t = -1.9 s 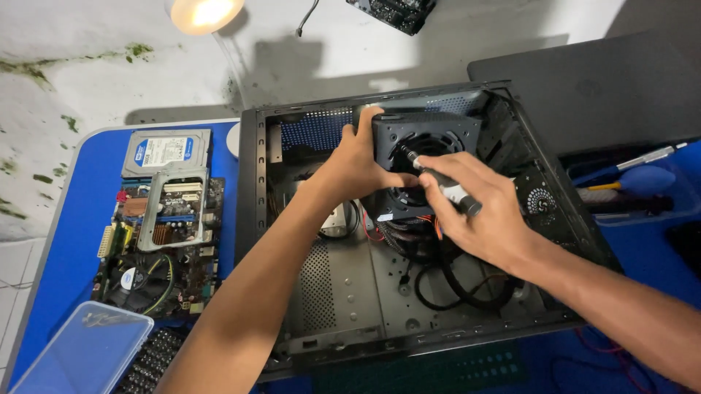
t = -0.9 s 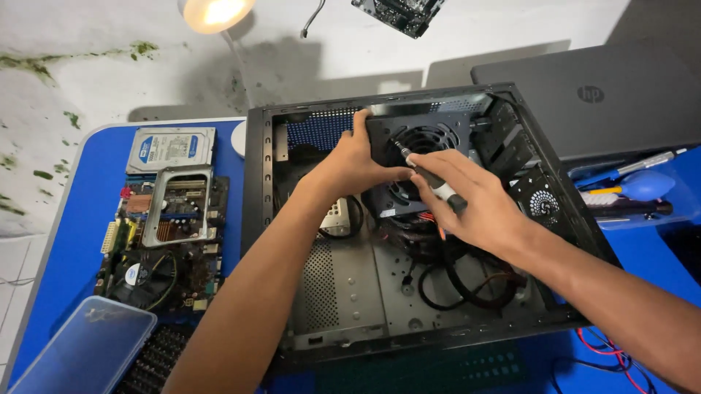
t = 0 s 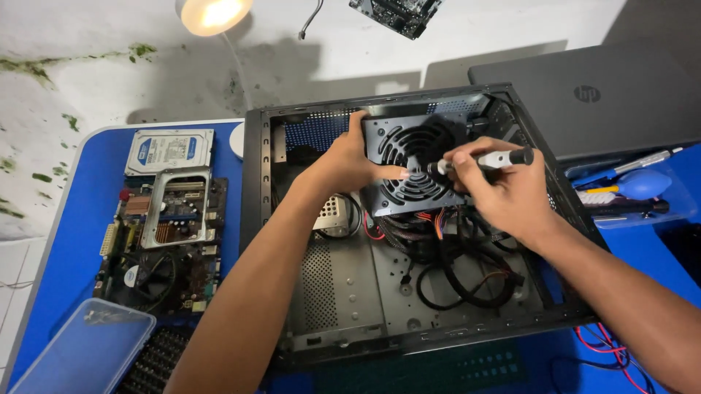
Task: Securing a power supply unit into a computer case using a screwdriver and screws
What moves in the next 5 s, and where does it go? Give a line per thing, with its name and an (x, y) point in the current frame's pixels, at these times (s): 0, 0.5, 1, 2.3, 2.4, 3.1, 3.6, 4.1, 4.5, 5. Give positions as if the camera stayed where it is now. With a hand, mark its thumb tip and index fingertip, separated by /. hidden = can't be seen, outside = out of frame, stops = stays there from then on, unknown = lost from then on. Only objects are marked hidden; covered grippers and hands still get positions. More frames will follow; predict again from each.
white and black screwdriver: (479, 162) (538, 127) (514, 147) (478, 166) (477, 166) (488, 157) (479, 163) (471, 169) stops
right hand: (458, 153)/(450, 164) (532, 111)/(515, 126) (496, 137)/(491, 137) (464, 168)/(456, 148) (463, 167)/(458, 150) (467, 150)/(465, 139) (464, 157)/(462, 145) (459, 169)/(456, 153) (454, 175)/(455, 156) (454, 180)/(457, 159)

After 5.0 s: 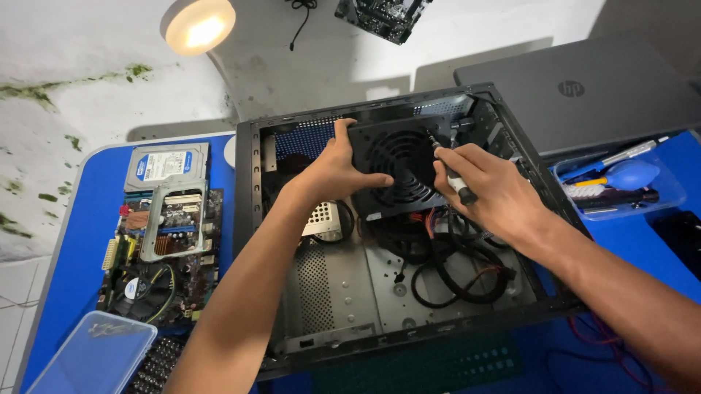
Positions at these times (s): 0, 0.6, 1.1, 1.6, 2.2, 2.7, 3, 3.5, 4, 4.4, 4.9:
white and black screwdriver: (450, 170) (449, 169) (456, 167) (455, 172) (456, 174) (463, 174) (449, 178) (445, 162) (448, 154) (427, 181) (439, 176)
left hand: (391, 181)/(354, 123) (392, 184)/(356, 124) (394, 185)/(358, 122) (393, 186)/(358, 124) (394, 188)/(358, 125) (392, 188)/(357, 124) (395, 188)/(360, 123) (400, 193)/(368, 124) stops
right hand: (437, 178)/(438, 158) (435, 177)/(429, 151) (443, 167)/(437, 150) (440, 170)/(438, 154) (441, 177)/(444, 161) (443, 170)/(444, 154) (427, 179)/(426, 161) (428, 155)/(420, 149) (433, 150)/(419, 148) (403, 178)/(398, 167) (423, 166)/(413, 162)

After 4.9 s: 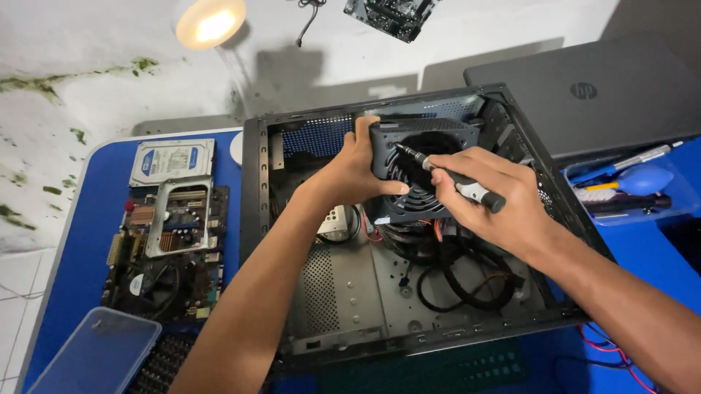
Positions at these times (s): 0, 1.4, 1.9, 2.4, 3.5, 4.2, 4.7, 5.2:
black power supply unit with fan grille: (422, 170) (425, 171) (424, 172) (420, 170) (409, 171) stops
white and black screwdriver: (451, 178) (446, 182) (445, 178) (435, 174) (517, 132) (482, 162) (460, 173) (462, 173)
left hand: (409, 192)/(374, 123) (413, 194)/(375, 127) (411, 193)/(372, 127) (409, 192)/(367, 126) (396, 185)/(364, 133) (394, 184)/(360, 130) (400, 191)/(363, 134) (401, 190)/(365, 130)
right hand: (435, 168)/(424, 164) (430, 173)/(416, 169) (426, 174)/(413, 163) (418, 175)/(407, 167) (502, 118)/(494, 130) (465, 166)/(459, 149) (451, 181)/(442, 167) (450, 173)/(442, 156)

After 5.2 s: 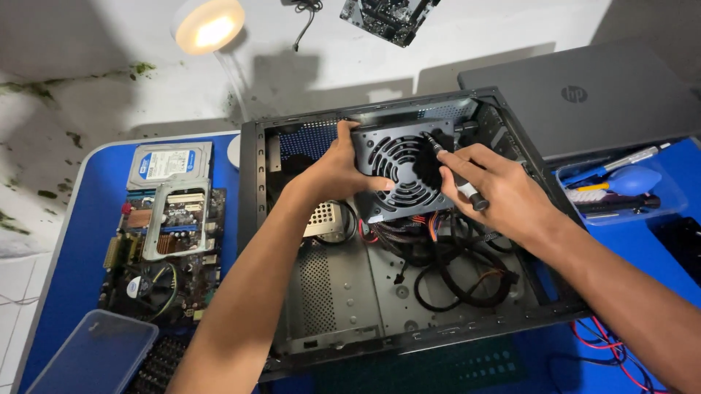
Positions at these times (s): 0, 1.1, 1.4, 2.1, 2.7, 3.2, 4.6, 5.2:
black power supply unit with fan grille: (403, 172) (403, 160) (404, 155) (409, 148) stops
white and black screwdriver: (457, 174) (488, 148) (486, 144) (492, 147) (493, 146) (499, 141) stops
left hand: (397, 191)/(362, 133) (391, 181)/(343, 128) (385, 180)/(338, 124) (382, 286)/(375, 261) (423, 249)/(430, 234) (439, 258)/(451, 252) (399, 262)/(389, 260) (402, 251)/(401, 268)
right hand: (445, 174)/(437, 157) (473, 133)/(465, 136) (477, 128)/(467, 137) (477, 122)/(471, 148) (479, 125)/(474, 146) (491, 116)/(482, 140) (488, 115)/(478, 139) (486, 114)/(477, 137)

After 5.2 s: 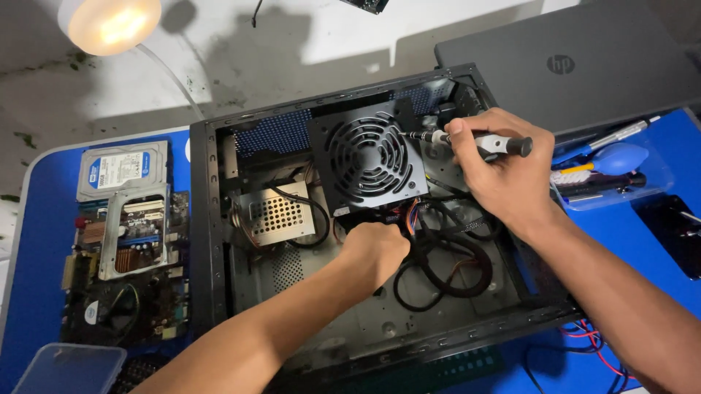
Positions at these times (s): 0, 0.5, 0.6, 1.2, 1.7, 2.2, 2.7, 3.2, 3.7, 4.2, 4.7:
white and black screwdriver: (467, 140) (468, 140) (469, 139) (466, 139) (467, 138) (469, 138) (475, 153) (466, 158) (451, 160) (452, 136) (451, 135)
small silver screw: hidden hidden hidden hidden hidden hidden (384, 150) (380, 154) (373, 143) (367, 131) (371, 130)
left hand: (379, 249)/(378, 268) (380, 243)/(381, 266) (376, 245)/(380, 271) (365, 245)/(368, 253) (372, 254)/(374, 269) (391, 203)/(398, 200) (376, 158)/(363, 153) (376, 156)/(362, 150) (366, 147)/(361, 127) (363, 141)/(362, 117) (369, 143)/(369, 116)
right hand: (454, 112)/(445, 138) (457, 109)/(447, 141) (456, 110)/(447, 143) (456, 109)/(448, 140) (457, 108)/(449, 136) (459, 112)/(452, 137) (474, 128)/(468, 152) (457, 136)/(456, 158) (435, 142)/(424, 154) (450, 113)/(433, 132) (450, 111)/(434, 129)

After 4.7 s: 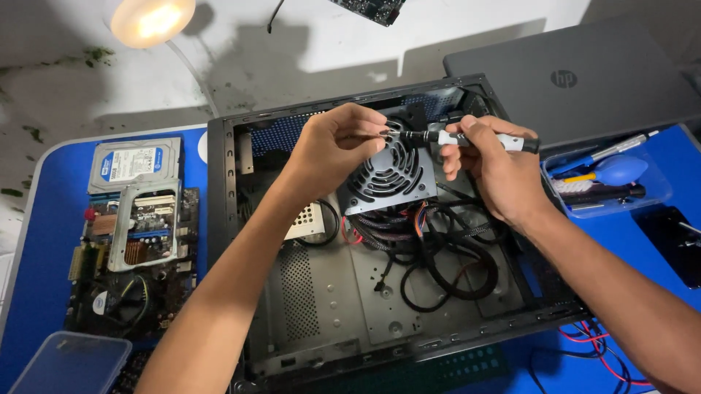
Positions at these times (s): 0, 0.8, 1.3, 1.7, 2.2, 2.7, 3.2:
white and black screwdriver: (463, 139) (471, 134) (488, 123) (477, 127) (440, 115) (442, 130) (440, 131)
small silver screw: (386, 132) (392, 127) (416, 114) (405, 120) (362, 112) (371, 128) (370, 128)
left hand: (383, 144)/(384, 118) (383, 146)/(388, 111) (362, 157)/(330, 108) (377, 171)/(320, 121) (381, 169)/(328, 121) (392, 176)/(337, 118) (388, 178)/(334, 116)
right hand: (463, 116)/(447, 133) (472, 111)/(455, 127) (484, 101)/(468, 117) (473, 104)/(453, 118) (438, 92)/(422, 106) (430, 104)/(420, 121) (430, 109)/(419, 124)

